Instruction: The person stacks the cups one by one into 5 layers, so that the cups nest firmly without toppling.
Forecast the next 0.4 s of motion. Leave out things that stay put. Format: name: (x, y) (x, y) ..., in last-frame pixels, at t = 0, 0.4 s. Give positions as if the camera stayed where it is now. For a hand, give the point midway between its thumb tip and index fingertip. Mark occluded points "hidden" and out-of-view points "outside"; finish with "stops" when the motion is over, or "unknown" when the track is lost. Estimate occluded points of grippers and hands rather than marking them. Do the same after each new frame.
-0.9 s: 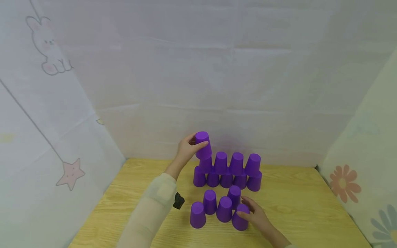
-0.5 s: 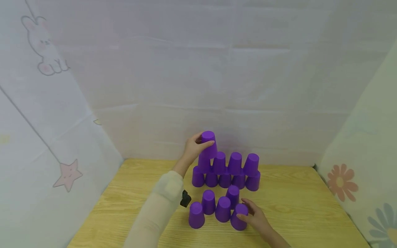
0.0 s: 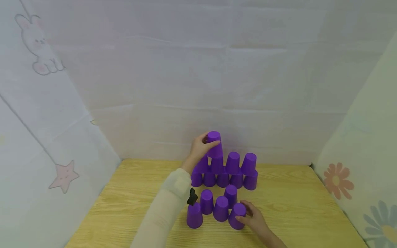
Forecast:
left hand: (210, 137) (218, 138)

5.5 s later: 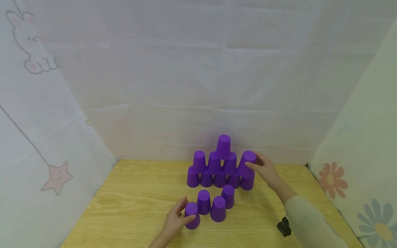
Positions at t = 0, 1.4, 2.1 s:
purple plastic cup: (247, 164) (242, 148) (241, 148)
right hand: (242, 158) (237, 141) (236, 140)

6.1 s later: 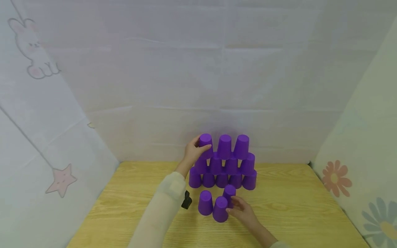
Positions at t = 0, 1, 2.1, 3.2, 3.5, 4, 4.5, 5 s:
purple plastic cup: (220, 209) (220, 210) (221, 210) (226, 196) (227, 187) (229, 172) (233, 152) (236, 134)
left hand: (201, 140) (203, 140) (195, 146) (196, 186) (200, 192) (202, 195) (202, 198) (202, 198)
right hand: (224, 204) (217, 206) (217, 206) (221, 191) (222, 183) (224, 168) (228, 146) (230, 130)

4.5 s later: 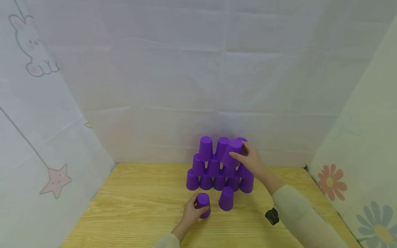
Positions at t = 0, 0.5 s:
purple plastic cup: (233, 154) (235, 137)
right hand: (227, 148) (229, 132)

